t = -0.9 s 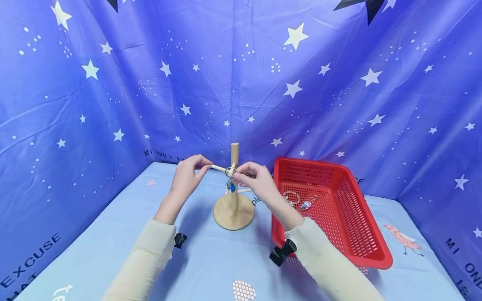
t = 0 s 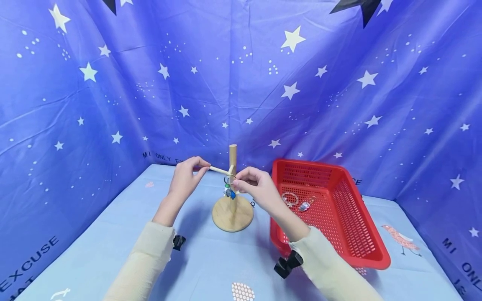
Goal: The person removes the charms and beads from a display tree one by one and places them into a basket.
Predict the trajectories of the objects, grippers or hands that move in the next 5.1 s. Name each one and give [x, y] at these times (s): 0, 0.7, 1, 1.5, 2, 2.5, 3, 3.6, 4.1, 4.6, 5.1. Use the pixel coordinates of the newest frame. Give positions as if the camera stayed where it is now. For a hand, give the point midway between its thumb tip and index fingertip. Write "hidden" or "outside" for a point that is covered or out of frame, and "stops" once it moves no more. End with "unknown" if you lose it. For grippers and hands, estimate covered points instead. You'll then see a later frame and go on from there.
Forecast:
blue charm keyring: [230, 190] [247, 187] [255, 186] [270, 179] [283, 179] [291, 183] [292, 194] [288, 217] stops
right hand: [238, 181] [255, 180] [264, 178] [279, 172] [293, 172] [301, 178] [299, 188] [297, 210] [296, 212] [293, 211] [294, 207]

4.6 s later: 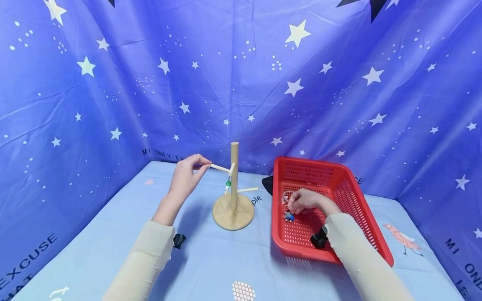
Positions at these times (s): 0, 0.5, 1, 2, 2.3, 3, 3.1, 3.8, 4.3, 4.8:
left hand: [212, 164] [214, 166] [214, 167] [227, 177] [229, 181] [223, 164] [222, 163] [221, 166] [218, 167] [217, 168]
right hand: [295, 210] [296, 206] [295, 195] [266, 194] [258, 189] [248, 180] [247, 179] [244, 177] [241, 177] [239, 177]

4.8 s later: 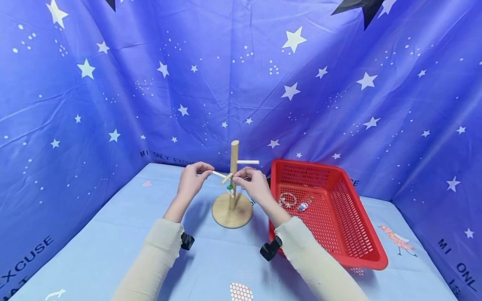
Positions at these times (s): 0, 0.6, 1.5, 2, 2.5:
green and white charm keyring: [230, 186] [228, 190] [230, 203] [275, 199] hidden
right hand: [237, 178] [234, 181] [235, 191] [278, 188] unknown

